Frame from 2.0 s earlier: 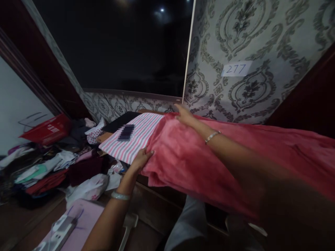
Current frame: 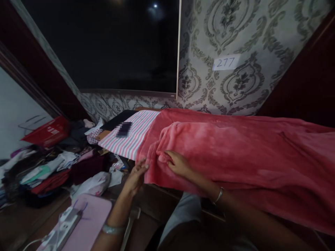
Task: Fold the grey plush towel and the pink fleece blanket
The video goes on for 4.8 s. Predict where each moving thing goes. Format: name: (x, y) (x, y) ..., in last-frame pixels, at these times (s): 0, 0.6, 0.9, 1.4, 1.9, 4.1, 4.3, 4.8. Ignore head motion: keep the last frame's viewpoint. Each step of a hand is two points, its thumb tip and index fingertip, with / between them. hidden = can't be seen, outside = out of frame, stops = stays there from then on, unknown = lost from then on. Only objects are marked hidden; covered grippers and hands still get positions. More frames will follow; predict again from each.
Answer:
pink fleece blanket: (236, 157) (237, 159) (240, 159) (241, 157) (236, 154) (199, 144) (194, 138) (201, 146)
left hand: (151, 165)/(148, 159) (156, 170)/(156, 170) (163, 171)/(161, 175) (168, 173)/(164, 173) (163, 170)/(164, 172) unknown

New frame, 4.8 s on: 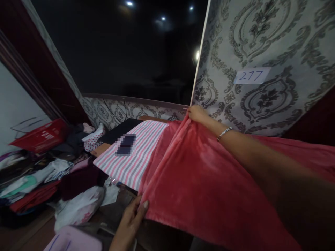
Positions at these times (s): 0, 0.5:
left hand: (148, 203)/(149, 201) (146, 185)/(146, 189)
right hand: (190, 113)/(186, 114) (183, 106)/(177, 106)

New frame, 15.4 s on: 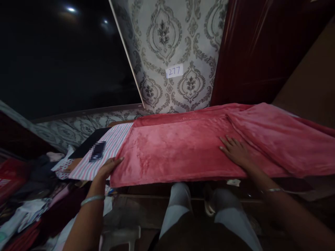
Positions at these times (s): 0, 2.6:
pink fleece blanket: (209, 146) (195, 148)
left hand: (123, 158)/(122, 162) (119, 181)/(117, 181)
right hand: (220, 147)/(220, 138) (196, 136)/(194, 133)

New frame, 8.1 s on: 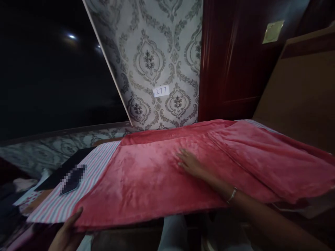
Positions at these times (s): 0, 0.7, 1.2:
pink fleece blanket: (199, 171) (199, 162) (194, 165)
right hand: (179, 162)/(176, 154) (208, 158)/(204, 158) (189, 152)/(191, 151)

